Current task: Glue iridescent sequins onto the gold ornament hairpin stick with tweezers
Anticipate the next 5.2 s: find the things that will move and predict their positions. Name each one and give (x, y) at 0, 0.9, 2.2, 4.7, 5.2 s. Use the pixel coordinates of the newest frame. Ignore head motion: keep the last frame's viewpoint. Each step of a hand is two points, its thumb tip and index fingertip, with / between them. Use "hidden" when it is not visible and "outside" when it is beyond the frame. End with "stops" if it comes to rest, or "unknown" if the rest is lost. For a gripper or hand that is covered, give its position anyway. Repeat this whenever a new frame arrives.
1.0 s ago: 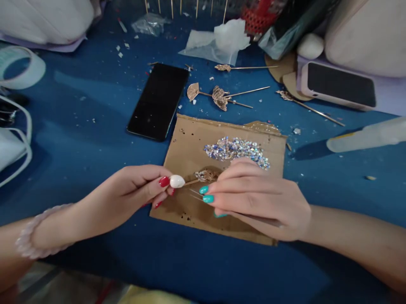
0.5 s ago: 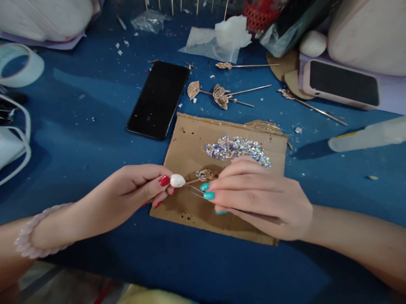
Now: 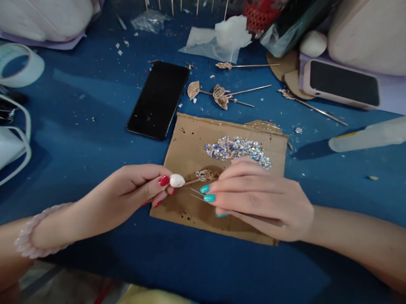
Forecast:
white wireless earbud: (177, 180) (160, 141) (159, 150) hidden hidden
metal tweezers: (232, 209) (243, 196) (260, 166) (262, 160) (264, 162)
left hand: (169, 178)/(165, 200) (151, 146)/(152, 142) (155, 154)/(155, 147) unknown
right hand: (221, 207)/(210, 208) (227, 192)/(219, 193) (243, 166)/(232, 171) (245, 158)/(237, 162) (245, 159)/(237, 163)

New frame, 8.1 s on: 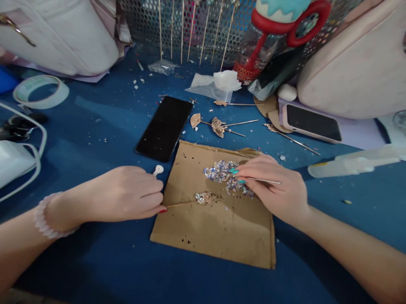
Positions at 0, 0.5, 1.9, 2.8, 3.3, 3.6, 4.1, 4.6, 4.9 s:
metal tweezers: (255, 179) (253, 179) (251, 178) (251, 188) (249, 185) (247, 185) (247, 185) (247, 187) (245, 191)
left hand: (159, 201)/(141, 203) (159, 201)/(140, 203) (163, 226)/(162, 205) (162, 241)/(185, 204) (164, 237)/(186, 203) (163, 235)/(184, 206) (164, 231)/(186, 205) stops
right hand: (242, 174)/(235, 178) (240, 174)/(232, 179) (237, 173)/(230, 179) (237, 183)/(232, 188) (238, 182)/(233, 187) (236, 182)/(229, 188) (237, 180)/(231, 187) (235, 183)/(229, 189) (232, 189)/(228, 195)

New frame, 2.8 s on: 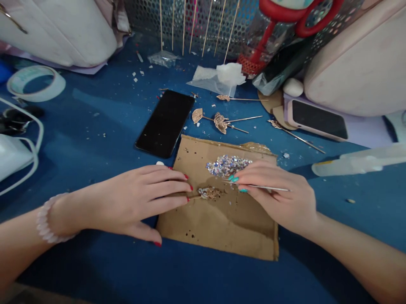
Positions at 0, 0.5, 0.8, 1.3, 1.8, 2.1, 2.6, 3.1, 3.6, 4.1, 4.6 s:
left hand: (163, 238)/(187, 201) (165, 234)/(187, 201) (164, 232)/(185, 203) (165, 228)/(187, 202) (166, 225)/(187, 201) stops
right hand: (240, 180)/(235, 186) (241, 179)/(236, 184) (239, 179)/(232, 185) (240, 178)/(234, 185) (238, 181)/(232, 187) (235, 186)/(231, 193) (242, 180)/(234, 188) (238, 180)/(231, 188) (237, 183)/(231, 190) (236, 182)/(233, 189) (234, 186)/(231, 192)

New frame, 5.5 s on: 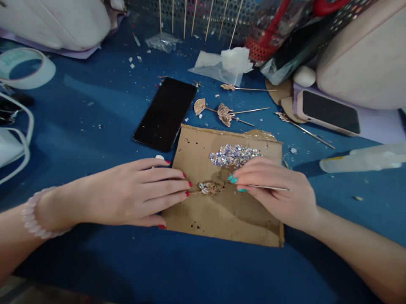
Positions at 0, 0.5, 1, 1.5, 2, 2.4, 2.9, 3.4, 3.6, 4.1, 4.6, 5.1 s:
metal tweezers: (256, 186) (257, 187) (256, 187) (255, 187) (252, 187) (264, 196) (266, 199) (262, 206) (259, 204) (260, 202) (255, 194) (238, 186)
gold ornament hairpin stick with sequins: (195, 191) (195, 191) (195, 191) (195, 195) (193, 203) (188, 207) (188, 203) (184, 211) (181, 211) (185, 210) (187, 213) (189, 212)
left hand: (166, 217)/(186, 196) (166, 208)/(187, 196) (163, 197)/(188, 199) (163, 193)/(189, 199) (166, 207)/(185, 203) (164, 211)/(181, 207) (159, 210)/(182, 207) (158, 220)/(180, 212) (158, 219)/(180, 210) (162, 220)/(184, 214) (161, 225)/(184, 214) (162, 220)/(183, 216)
right hand: (240, 183)/(234, 191) (240, 183)/(235, 192) (240, 182)/(234, 192) (241, 183)/(233, 192) (240, 186)/(230, 187) (253, 195)/(243, 193) (256, 195)/(248, 199) (251, 199)/(240, 201) (250, 202)/(241, 202) (249, 203)/(240, 199) (248, 197)/(239, 190) (235, 188)/(227, 182)

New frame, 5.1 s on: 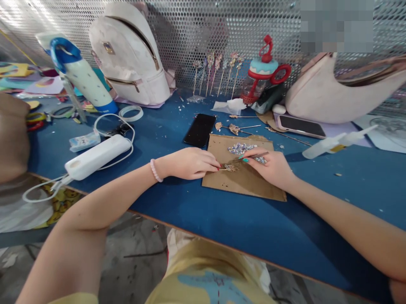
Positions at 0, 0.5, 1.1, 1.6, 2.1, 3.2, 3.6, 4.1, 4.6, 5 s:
gold ornament hairpin stick with sequins: (223, 168) (221, 169) (221, 168) (221, 168) (221, 169) (218, 170) (215, 170) (211, 170) stops
left hand: (209, 172)/(219, 174) (209, 172)/(219, 173) (209, 173)/(216, 172) (208, 171)/(216, 169) (207, 172)/(216, 170) (203, 171)/(215, 172) (202, 172)/(212, 171) (196, 171)/(202, 173) (195, 172)/(200, 175) (195, 172)/(199, 175)

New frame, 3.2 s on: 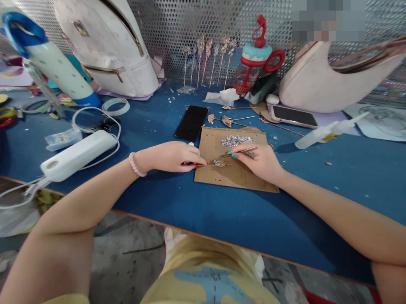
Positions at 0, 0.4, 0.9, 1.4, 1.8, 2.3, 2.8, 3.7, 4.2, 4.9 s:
left hand: (195, 166)/(207, 166) (194, 167)/(205, 165) (187, 166)/(194, 168) (187, 167)/(192, 170) (187, 167)/(191, 170) (187, 168)/(191, 170) (187, 168)/(189, 170) (191, 168)/(186, 169) stops

